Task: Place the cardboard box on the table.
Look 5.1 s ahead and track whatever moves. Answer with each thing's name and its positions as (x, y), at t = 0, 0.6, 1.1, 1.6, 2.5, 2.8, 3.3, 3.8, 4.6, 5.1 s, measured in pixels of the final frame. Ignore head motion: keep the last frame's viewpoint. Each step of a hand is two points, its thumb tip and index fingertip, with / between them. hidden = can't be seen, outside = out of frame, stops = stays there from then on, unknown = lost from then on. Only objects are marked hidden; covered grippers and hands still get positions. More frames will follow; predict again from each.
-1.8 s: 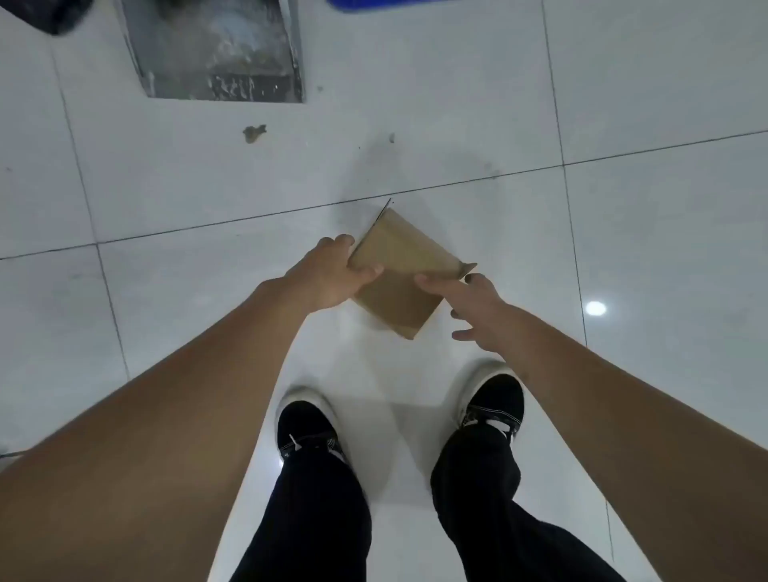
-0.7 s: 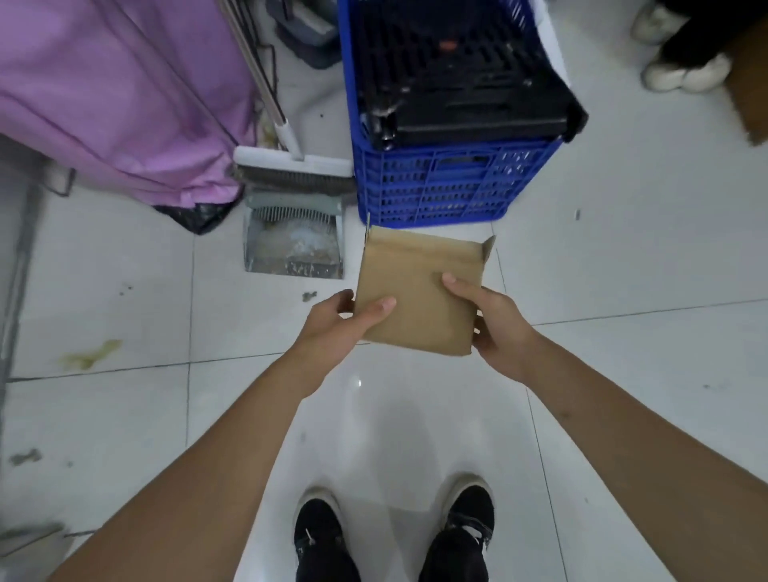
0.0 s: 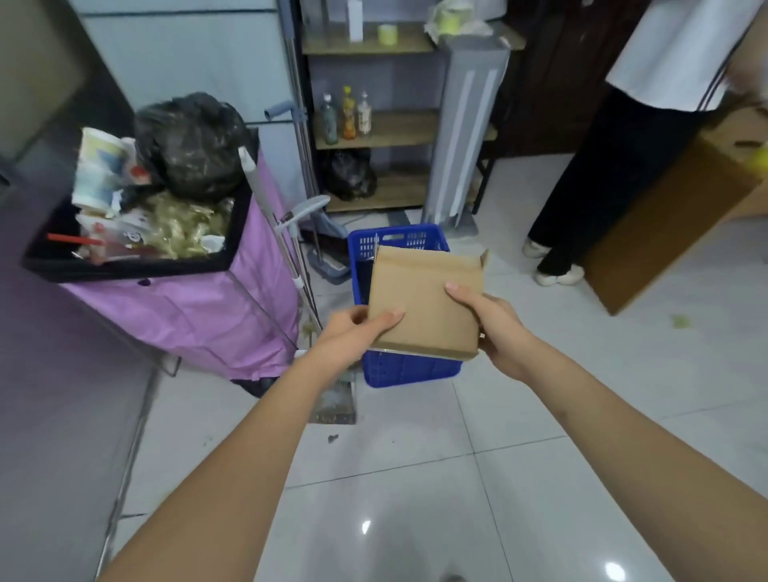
small brown cardboard box: (426, 302) (630, 188) outside hidden hidden hidden hidden hidden hidden hidden
left hand: (401, 306)/(386, 308) (586, 174)/(540, 199) outside/(737, 183) unknown
right hand: (446, 284)/(445, 294) (712, 143)/(669, 191) outside unknown

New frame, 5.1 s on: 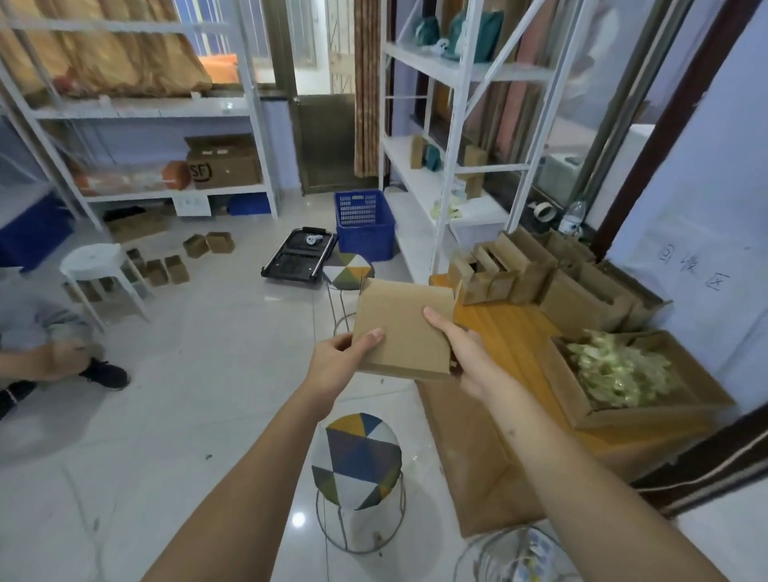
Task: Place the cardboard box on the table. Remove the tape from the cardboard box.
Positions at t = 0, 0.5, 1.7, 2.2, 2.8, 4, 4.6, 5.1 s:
small brown cardboard box: (403, 329) (469, 293) (563, 272) (574, 270) (566, 284) (530, 304) (538, 312) (539, 313)
left hand: (380, 331)/(376, 339) (452, 285)/(439, 296) (547, 267)/(540, 268) (561, 261)/(556, 266) (550, 280)/(557, 278) (517, 300)/(526, 295) (521, 305)/(533, 299) (522, 306)/(531, 297)
right hand: (423, 311)/(433, 327) (482, 277)/(485, 297) (578, 263)/(581, 280) (585, 271)/(593, 280) (569, 276)/(592, 291) (529, 300)/(557, 307) (533, 314)/(561, 318) (535, 318)/(556, 321)

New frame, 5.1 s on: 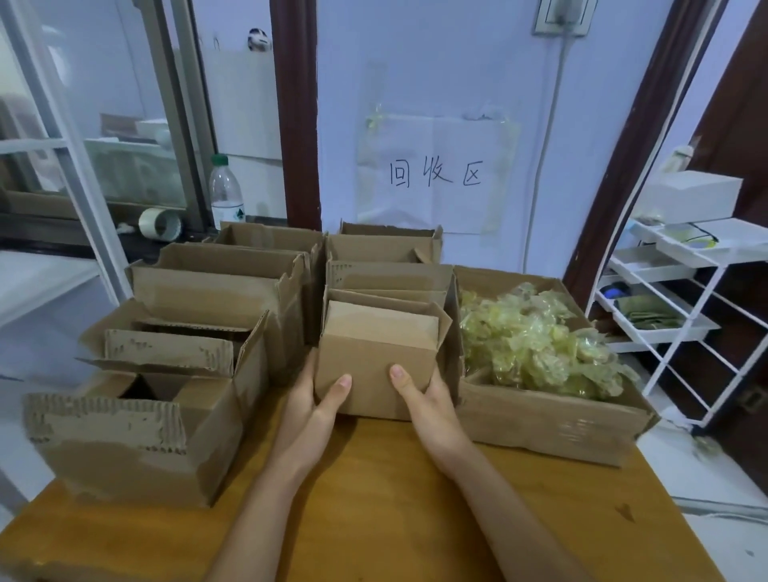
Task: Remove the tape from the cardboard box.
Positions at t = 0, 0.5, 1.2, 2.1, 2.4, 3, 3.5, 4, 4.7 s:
small brown cardboard box: (379, 354) (369, 361) (381, 359) (372, 368) (377, 375) (384, 373) (383, 373) (386, 374) (388, 379)
strip of clear packing tape: hidden hidden hidden hidden hidden (386, 399) (383, 392) (396, 380) (409, 377)
left hand: (352, 370)/(331, 343) (337, 379)/(320, 349) (351, 382)/(331, 348) (343, 375)/(322, 351) (330, 369)/(329, 349) (324, 370)/(327, 351) (316, 369)/(329, 363) (322, 375)/(325, 358) (369, 421)/(332, 339)
right hand: (392, 368)/(405, 344) (391, 369)/(417, 340) (408, 367)/(426, 343) (420, 370)/(423, 346) (391, 398)/(430, 354) (390, 391)/(423, 356) (383, 398)/(412, 361) (402, 384)/(437, 353) (425, 375)/(439, 348)

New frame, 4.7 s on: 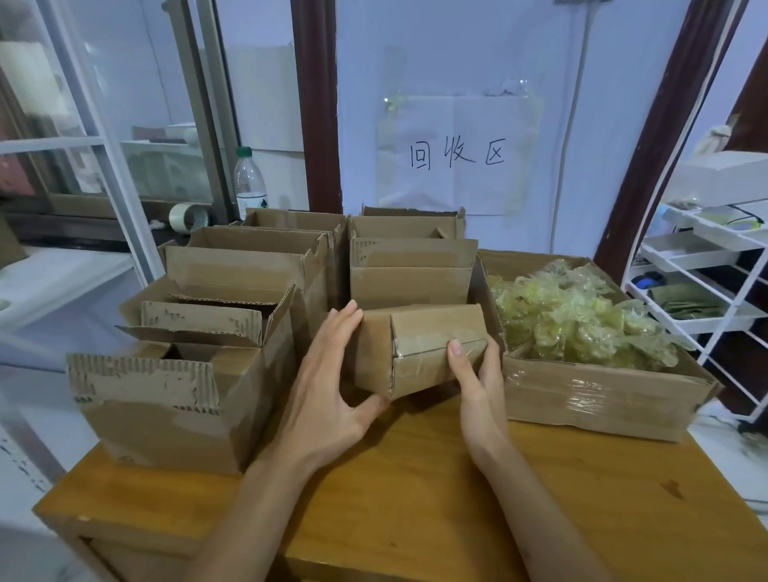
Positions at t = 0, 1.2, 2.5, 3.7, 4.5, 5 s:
small brown cardboard box: (415, 349) (387, 349) (400, 350) (400, 354) (392, 358) (392, 359)
strip of clear packing tape: (437, 347) (432, 338) (430, 347) (411, 369) (394, 394) (390, 394)
left hand: (397, 390)/(358, 309) (396, 384)/(363, 316) (400, 391)/(358, 319) (357, 368)/(357, 331) (368, 375)/(370, 344) (366, 374)/(370, 343)
right hand: (453, 341)/(466, 321) (422, 365)/(437, 343) (433, 362)/(434, 349) (407, 373)/(403, 373) (402, 397)/(394, 409) (379, 407)/(391, 413)

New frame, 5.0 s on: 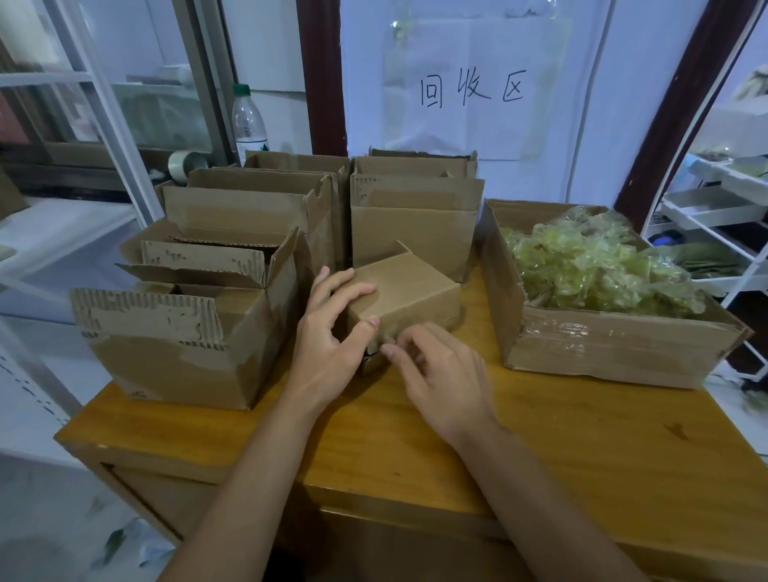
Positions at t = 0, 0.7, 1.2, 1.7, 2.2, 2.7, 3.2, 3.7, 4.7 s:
small brown cardboard box: (398, 302) (410, 300) (403, 305) (404, 304) (394, 303) (387, 302) stops
strip of clear packing tape: (396, 336) (410, 320) (407, 318) (409, 315) (410, 312) (414, 310) (423, 307) (413, 315) (423, 310)
left hand: (371, 317)/(376, 287) (385, 310)/(381, 279) (375, 320)/(370, 279) (381, 318)/(366, 269) (369, 311)/(369, 271) (380, 317)/(358, 270) (373, 312)/(351, 266) stops
right hand: (384, 348)/(397, 354) (420, 322)/(424, 343) (428, 315)/(428, 329) (425, 317)/(426, 334) (435, 312)/(432, 328) (449, 310)/(442, 328) (455, 307)/(446, 322) (450, 312)/(438, 308) (472, 311)/(451, 301)

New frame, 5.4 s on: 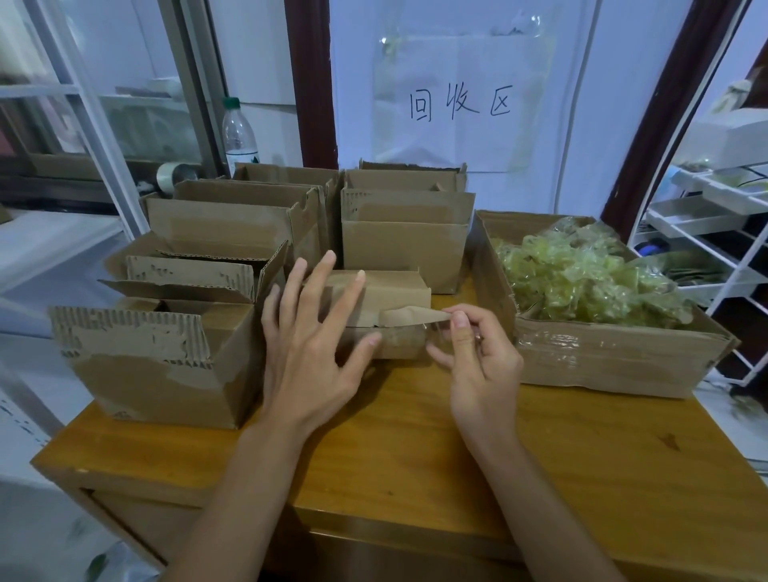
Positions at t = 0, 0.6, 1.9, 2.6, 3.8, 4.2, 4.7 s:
small brown cardboard box: (372, 313) (378, 313) (401, 309) (396, 313) (392, 314) (386, 318) (375, 316)
strip of clear packing tape: (414, 318) (421, 315) (436, 308) (437, 316) (457, 316) (461, 317) (453, 321)
left hand: (377, 331)/(356, 273) (391, 353)/(363, 278) (411, 348)/(391, 270) (404, 354)/(384, 275) (381, 307)/(377, 268) (377, 311)/(371, 273) (421, 363)/(371, 276)
right hand: (460, 319)/(444, 311) (462, 318)/(465, 301) (439, 321)/(451, 290) (448, 315)/(442, 313) (479, 309)/(467, 310) (495, 308)/(481, 308) (486, 313)/(468, 318)

